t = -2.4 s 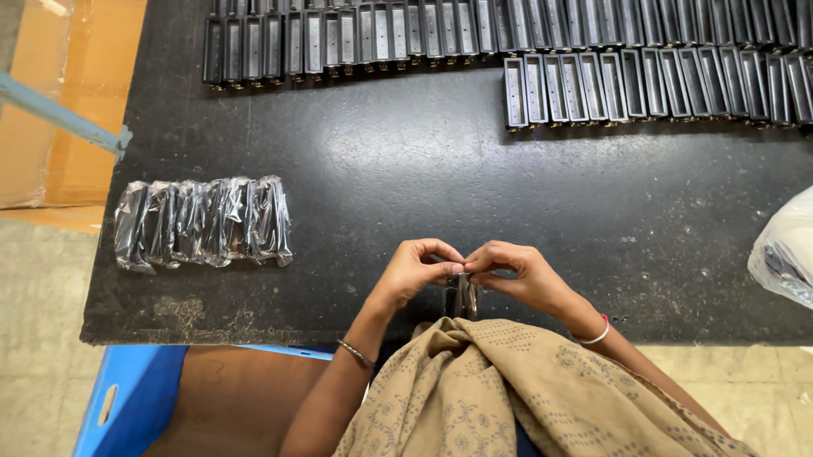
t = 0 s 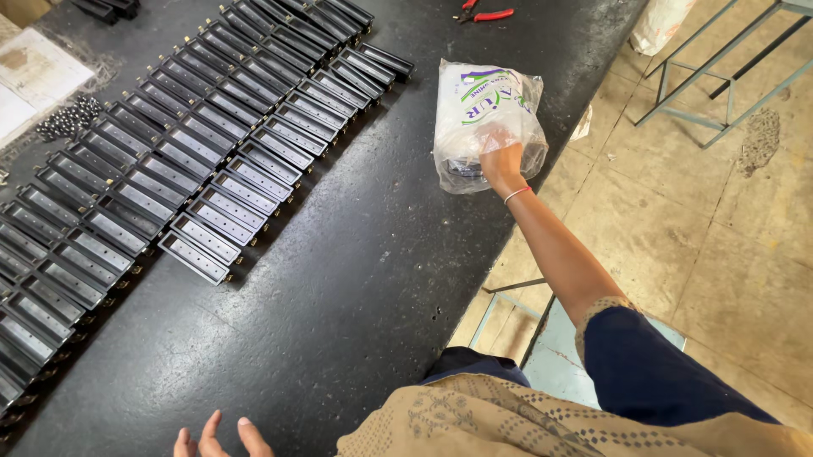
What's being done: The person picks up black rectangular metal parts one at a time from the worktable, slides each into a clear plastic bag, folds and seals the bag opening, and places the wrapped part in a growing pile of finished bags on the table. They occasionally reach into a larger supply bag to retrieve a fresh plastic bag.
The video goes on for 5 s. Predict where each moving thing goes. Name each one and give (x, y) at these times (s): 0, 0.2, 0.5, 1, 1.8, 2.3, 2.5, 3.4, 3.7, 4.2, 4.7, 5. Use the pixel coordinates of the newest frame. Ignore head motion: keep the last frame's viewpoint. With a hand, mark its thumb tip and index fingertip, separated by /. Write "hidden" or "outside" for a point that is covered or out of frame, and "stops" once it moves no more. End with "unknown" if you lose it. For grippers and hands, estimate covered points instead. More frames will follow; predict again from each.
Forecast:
clear plastic bag: hidden hidden hidden hidden (329, 311) (310, 394) (288, 422) outside outside outside outside outside
right hand: (481, 130)/(475, 128) (478, 127)/(474, 118) (492, 131)/(486, 119) (483, 165)/(487, 162) (355, 357)/(343, 337) (292, 333)/(289, 330) (257, 379)/(251, 374) (228, 432)/(230, 434) (237, 416)/(243, 427) (221, 400)/(226, 421) (205, 437)/(234, 441) outside

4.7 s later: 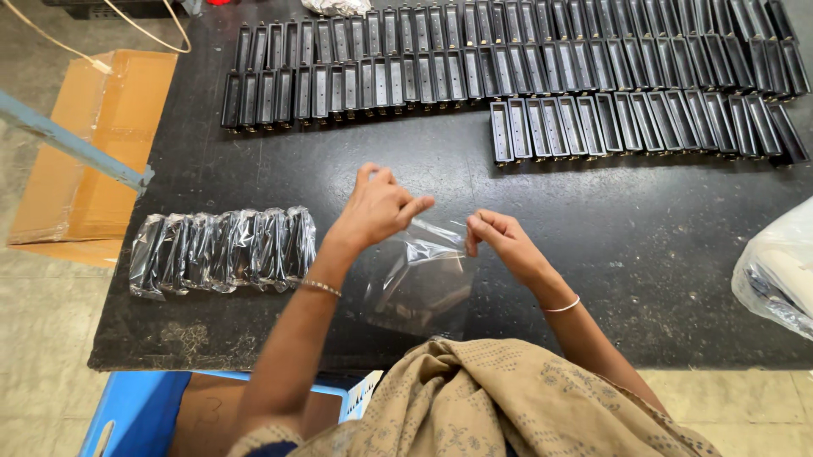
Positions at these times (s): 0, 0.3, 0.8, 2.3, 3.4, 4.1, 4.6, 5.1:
clear plastic bag: (423, 275) (395, 261) (405, 206) (418, 232) (438, 232) (451, 222) (443, 220) (462, 235)
black rectangular metal part: (500, 132) (500, 132) (500, 132) (471, 264) (440, 242) (453, 227) (444, 217) (449, 233)
left hand: (429, 205)/(408, 222) (425, 220)/(412, 196) (402, 198)/(408, 195) (463, 235)/(478, 226) (488, 238)/(498, 220) (472, 268)/(459, 277) (458, 253)/(452, 252) (451, 212)/(452, 213)
right hand: (472, 223)/(473, 242) (431, 264)/(436, 249) (477, 180)/(486, 165) (492, 267)/(487, 270) (477, 264)/(475, 253) (468, 251)/(474, 251) (483, 245)/(480, 238) (511, 274)/(507, 268)

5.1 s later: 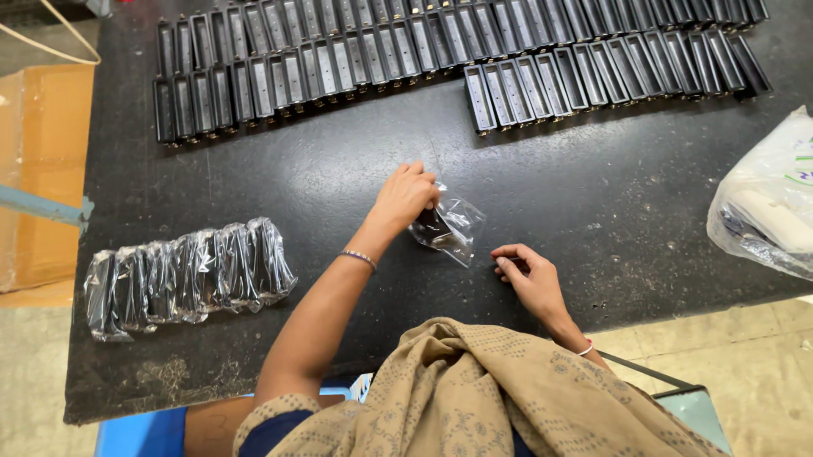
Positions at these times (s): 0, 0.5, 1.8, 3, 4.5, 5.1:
clear plastic bag: (445, 225) (430, 244) (435, 260) (445, 274) (442, 293) (451, 304)
black rectangular metal part: (431, 220) (435, 254) (439, 267) (448, 286) (443, 302) (452, 310)
left hand: (430, 203)/(431, 203) (422, 246)/(406, 240) (418, 248)/(414, 238) (435, 261)/(428, 251) (439, 271)/(435, 269) (447, 285)/(445, 282)
right hand: (501, 260)/(495, 254) (482, 231)/(479, 221) (447, 265)/(443, 242) (458, 295)/(446, 265) (458, 275)/(450, 270) (459, 279)/(454, 271)

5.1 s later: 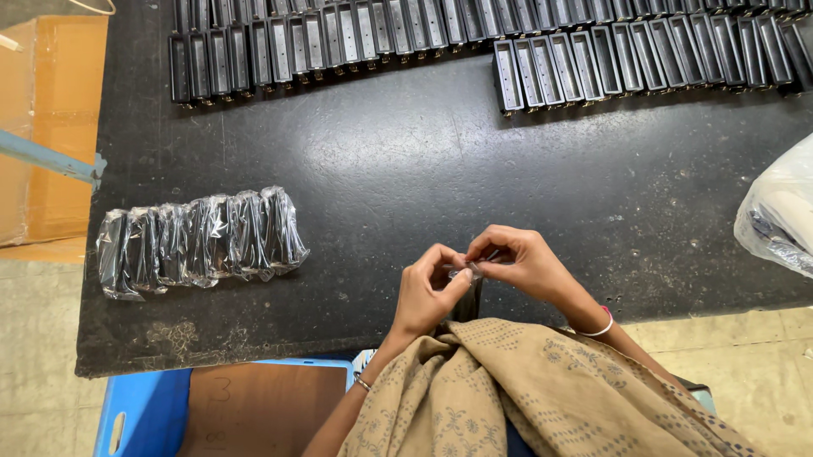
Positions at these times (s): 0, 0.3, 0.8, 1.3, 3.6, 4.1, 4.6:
clear plastic bag: (466, 291) (465, 296) (455, 293) (455, 269) hidden hidden hidden
black rectangular metal part: (466, 297) (465, 302) (455, 298) (455, 273) hidden hidden hidden
left hand: (463, 271)/(461, 268) (463, 270)/(456, 261) (451, 259)/(451, 256) (475, 276)/(473, 247) unknown
right hand: (476, 265)/(471, 258) (471, 267)/(466, 260) (468, 278)/(459, 262) (486, 254)/(478, 243) outside outside outside

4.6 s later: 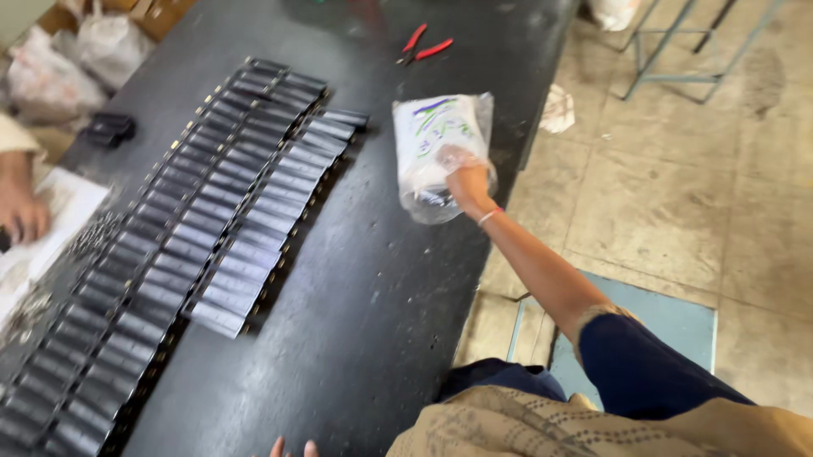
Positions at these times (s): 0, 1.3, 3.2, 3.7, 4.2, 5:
clear plastic bag: hidden (462, 151) hidden outside outside outside
left hand: (310, 422)/(283, 423) (434, 146)/(433, 134) unknown
right hand: (439, 160)/(435, 153) (457, 178)/(456, 177) unknown

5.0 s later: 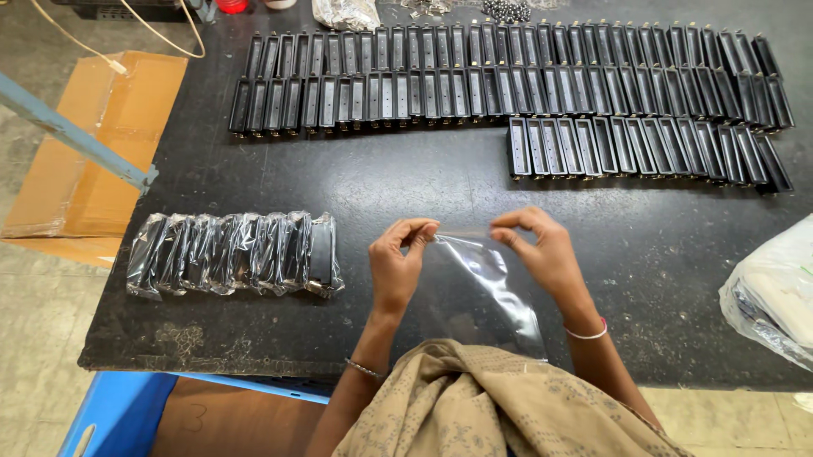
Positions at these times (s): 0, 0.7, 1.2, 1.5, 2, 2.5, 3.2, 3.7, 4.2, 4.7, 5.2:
clear plastic bag: (476, 292) (483, 300) (482, 294) (473, 296) (471, 247) (405, 261) (399, 205) (396, 208) (425, 232) (456, 229) (466, 223)
black rectangular metal part: (518, 147) (518, 147) (518, 147) (518, 147) (518, 147) (518, 147) (519, 144) (508, 210) (484, 270) (464, 245) (474, 248)
left hand: (434, 227)/(435, 222) (447, 208)/(447, 235) (433, 202)/(437, 213) (437, 201)/(436, 217) (418, 201)/(417, 225) (403, 205)/(407, 209) (423, 202)/(439, 190) (430, 207)/(446, 196) (466, 241)/(486, 227) (499, 280)/(509, 251) (453, 252)/(449, 243)
right hand: (496, 233)/(496, 224) (465, 205)/(466, 219) (466, 209)/(460, 217) (471, 219)/(454, 220) (518, 212)/(503, 230) (457, 257)/(448, 258) (503, 175)/(520, 160) (521, 225)/(523, 230) (507, 275)/(504, 281) (496, 275)/(486, 271) (502, 258)/(494, 261)

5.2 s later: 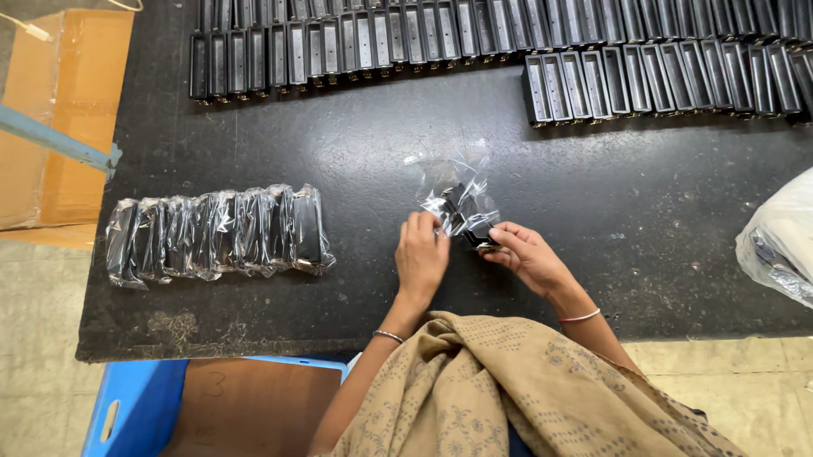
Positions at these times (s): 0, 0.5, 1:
black rectangular metal part: (467, 218) (471, 197) (459, 200)
left hand: (442, 229)/(437, 220) (475, 248)/(469, 241) (484, 256)/(479, 248)
right hand: (497, 231)/(489, 234) (483, 226)/(475, 225) (474, 239)/(473, 221)

